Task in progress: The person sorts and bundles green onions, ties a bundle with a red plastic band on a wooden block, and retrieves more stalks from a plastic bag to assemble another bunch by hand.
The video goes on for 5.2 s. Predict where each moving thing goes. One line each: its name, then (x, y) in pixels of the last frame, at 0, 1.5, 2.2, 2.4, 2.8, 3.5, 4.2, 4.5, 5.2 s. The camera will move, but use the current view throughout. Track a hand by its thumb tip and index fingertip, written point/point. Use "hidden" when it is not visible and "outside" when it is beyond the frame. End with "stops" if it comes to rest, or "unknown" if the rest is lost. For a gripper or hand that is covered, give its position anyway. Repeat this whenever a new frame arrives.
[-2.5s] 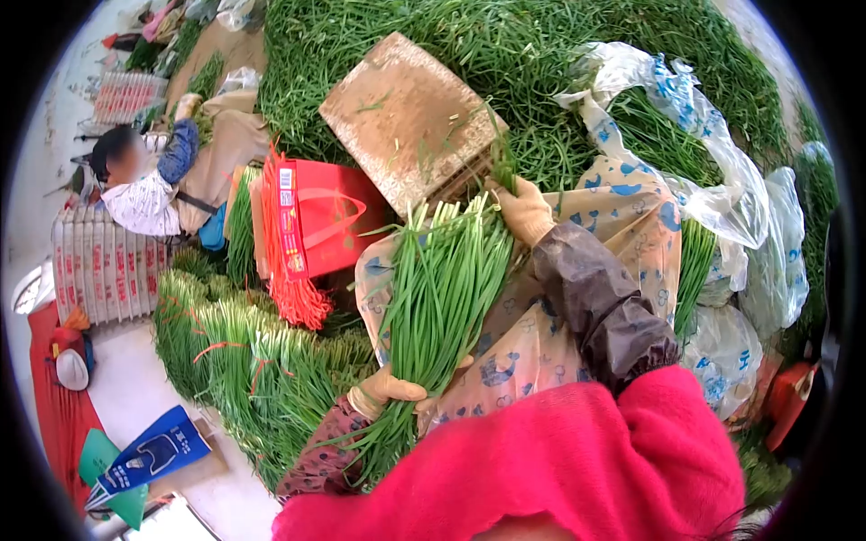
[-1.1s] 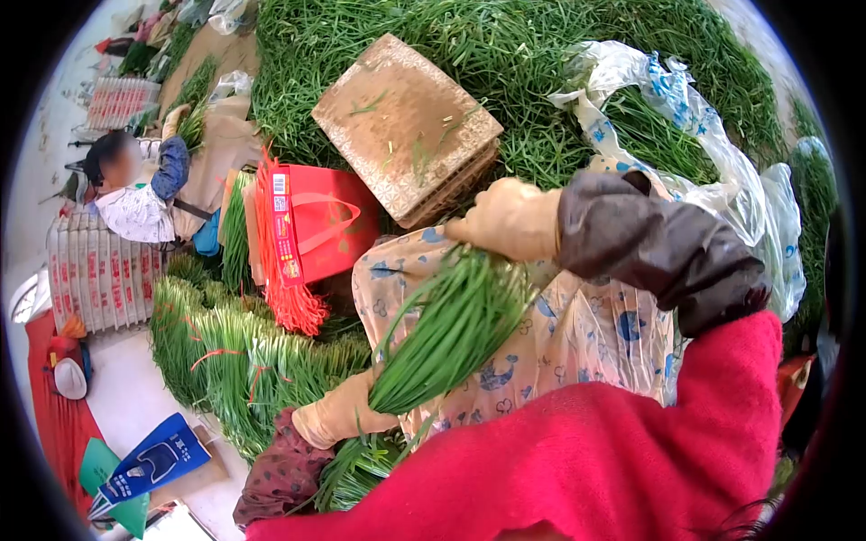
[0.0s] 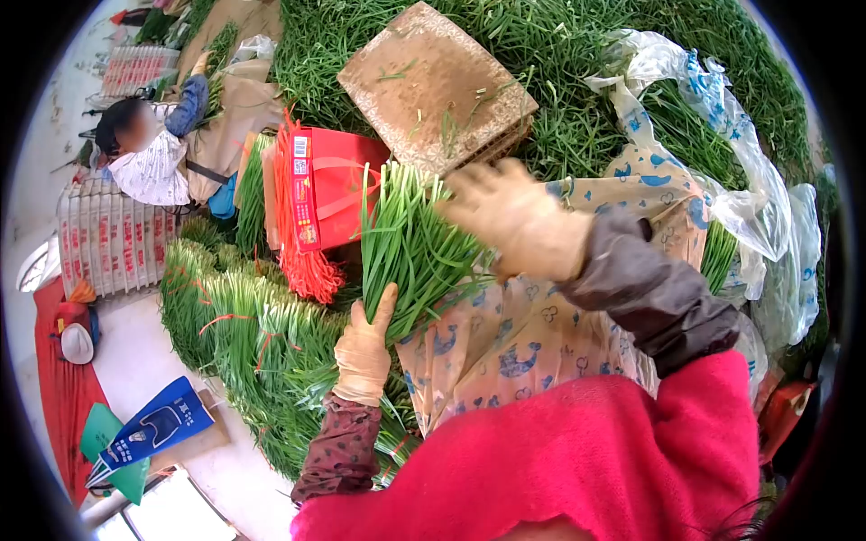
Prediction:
bunch of green onions: (403, 277) (420, 274) (437, 266) (434, 269) (434, 264) (441, 270) (435, 278) (442, 268) (449, 262)
left hand: (369, 338)/(391, 286) (387, 331)/(399, 279) (385, 323)/(399, 278) (386, 325)/(399, 279) (381, 319)/(403, 275) (379, 320)/(415, 272) (382, 323)/(408, 270) (385, 323)/(404, 276) (398, 316)/(404, 266)
right hand: (500, 256)/(455, 205) (452, 232)/(478, 211) (468, 177)/(473, 141) (442, 197)/(433, 140) (463, 198)/(457, 146) (462, 199)/(483, 186) (457, 269)/(431, 252) (496, 146)/(480, 148) (502, 201)/(474, 143)

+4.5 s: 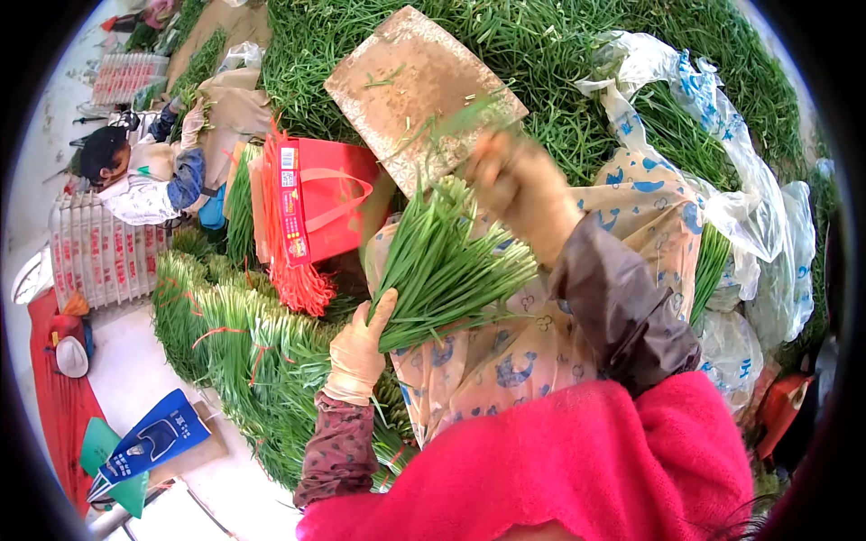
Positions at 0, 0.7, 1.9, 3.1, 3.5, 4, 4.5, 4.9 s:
bunch of green onions: (433, 281) (440, 275) (354, 297) (385, 330) (400, 337) (438, 343) (399, 333) (378, 324)
left hand: (377, 338)/(395, 291) (390, 330)/(395, 280) (370, 379)/(380, 359) (389, 401)/(419, 358) (402, 412)/(429, 368) (421, 419)/(438, 379) (401, 409)/(430, 364) (387, 398)/(414, 343)
right hand: (486, 160)/(470, 162) (492, 213)/(463, 153) (438, 189)/(428, 110) (484, 180)/(483, 145) (446, 245)/(437, 226) (463, 238)/(451, 188) (529, 109)/(529, 97) (481, 233)/(465, 204)

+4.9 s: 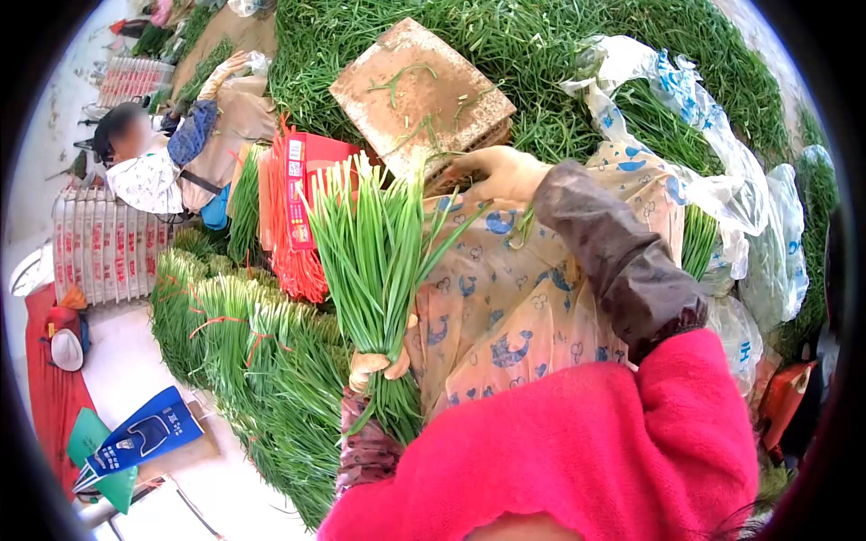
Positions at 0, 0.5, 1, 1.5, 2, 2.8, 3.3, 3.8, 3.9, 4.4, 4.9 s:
bunch of green onions: (376, 291) (389, 290) (386, 289) (391, 287) (360, 267) (368, 264) (360, 267) (397, 251) (391, 227) (350, 218) (449, 266)
left hand: (384, 363)/(411, 313) (392, 360)/(423, 314) (389, 353)/(424, 308) (391, 363)/(428, 316) (372, 353)/(406, 299) (386, 325)/(410, 274) (381, 306)/(400, 278) (426, 292)/(384, 227) (429, 289)/(396, 228) (376, 264)/(374, 239) (413, 335)/(397, 271)
right hand: (472, 201)/(458, 179) (472, 178)/(468, 171) (439, 240)/(426, 235) (474, 61)/(473, 66) (443, 177)/(445, 147) (414, 208)/(411, 201) (493, 320)/(475, 321) (368, 241)/(372, 233) (379, 283)/(383, 277) (482, 308)/(482, 317) (454, 149)/(407, 179)

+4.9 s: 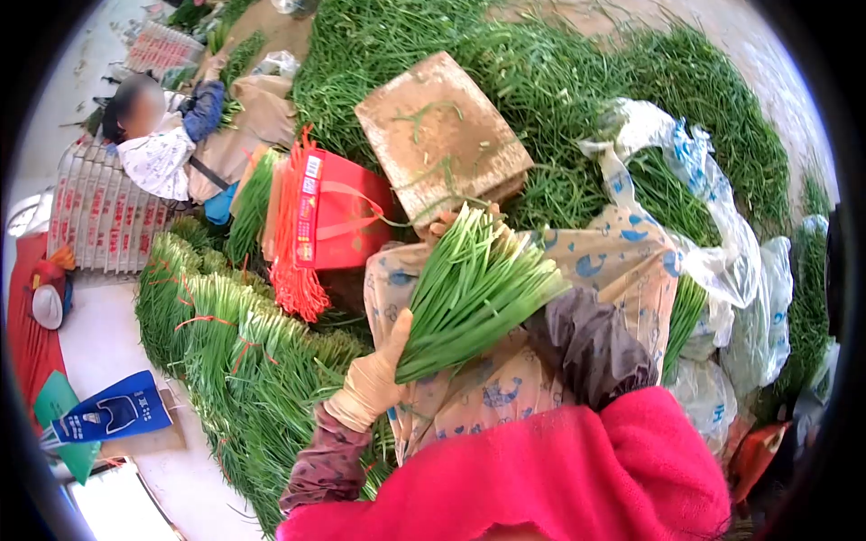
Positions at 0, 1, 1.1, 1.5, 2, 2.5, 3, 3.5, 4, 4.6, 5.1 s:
bunch of green onions: (453, 314) (484, 352) (477, 350) (469, 344) (471, 345) (455, 341) (454, 347) (470, 340) (468, 339) (474, 334) (466, 338)
left hand: (408, 373)/(403, 311) (466, 364)/(481, 337) (455, 364)/(467, 337) (449, 360)/(448, 332) (450, 358)/(444, 331) (434, 343)/(442, 323) (435, 346)/(440, 324) (440, 349)/(445, 325) (441, 346)/(443, 322) (454, 349)/(448, 321) (429, 352)/(432, 326)
right hand: (474, 202)/(425, 222) (538, 213)/(525, 216) (575, 239)/(562, 226) (530, 351)/(519, 298) (513, 279)/(505, 272) (484, 275)/(483, 246) (502, 326)/(487, 322) (524, 135)/(535, 123) (472, 274)/(461, 242) (488, 244)/(477, 229) (573, 293)/(573, 285)

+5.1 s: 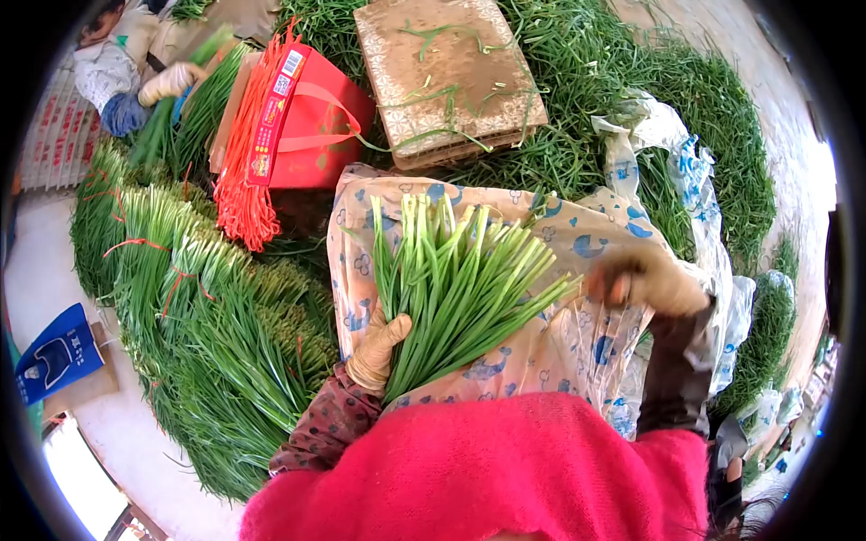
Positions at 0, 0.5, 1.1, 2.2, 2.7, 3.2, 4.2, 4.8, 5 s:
bunch of green onions: (453, 304) (471, 312) (466, 312) (458, 53) outside (498, 377) (427, 189) (433, 257) (432, 263)
left hand: (410, 317)/(412, 282) (427, 336)/(450, 306) (452, 326)/(424, 265) (440, 317)/(445, 283) (348, 329)/(353, 182) (433, 341)/(536, 201) (424, 115)/(364, 60) (388, 183)/(410, 161) (383, 192)/(410, 168)
right hand: (605, 291)/(591, 274) (539, 327)/(516, 208) (477, 270)/(472, 228) (502, 26)/(511, 15) outside (453, 328)/(424, 262) (414, 295)/(461, 105) (457, 229)/(454, 207) (442, 251)/(446, 234)

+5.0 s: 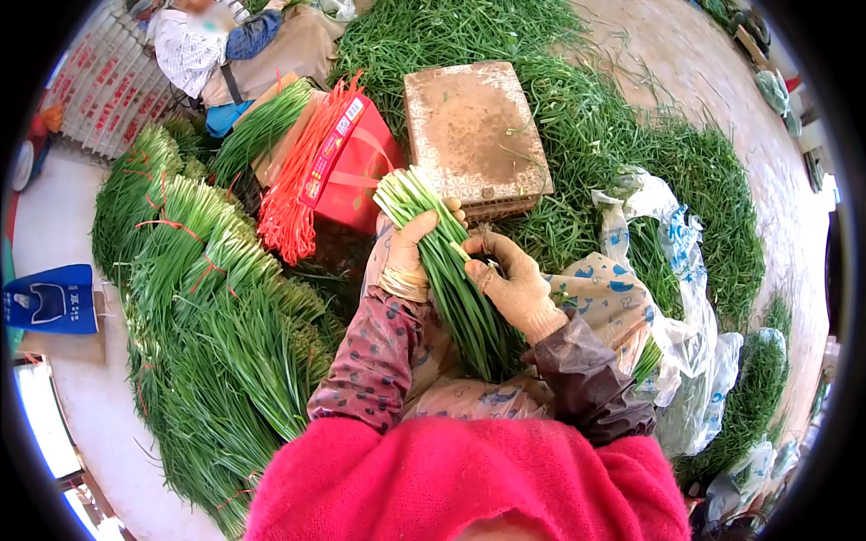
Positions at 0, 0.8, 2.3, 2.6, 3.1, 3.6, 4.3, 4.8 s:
bunch of green onions: (457, 277) (455, 272) (496, 248) (487, 255) (547, 180) (586, 113) (553, 110) (513, 144)
red plastic band: hidden hidden hidden hidden (328, 277) (471, 141) stops
left hand: (431, 215)/(449, 204) (441, 228)/(452, 198) (334, 229)/(344, 229) (305, 237)/(318, 229) (345, 318)/(345, 323) (467, 113)/(465, 113) (446, 155)/(437, 149) (440, 154)/(427, 145)
right hand: (467, 268)/(470, 257) (457, 201)/(455, 193) (476, 260)/(479, 225) (468, 263)/(473, 231) (529, 180)/(557, 135) (585, 130)/(606, 90) (563, 132)/(558, 96) (481, 147)/(484, 112)

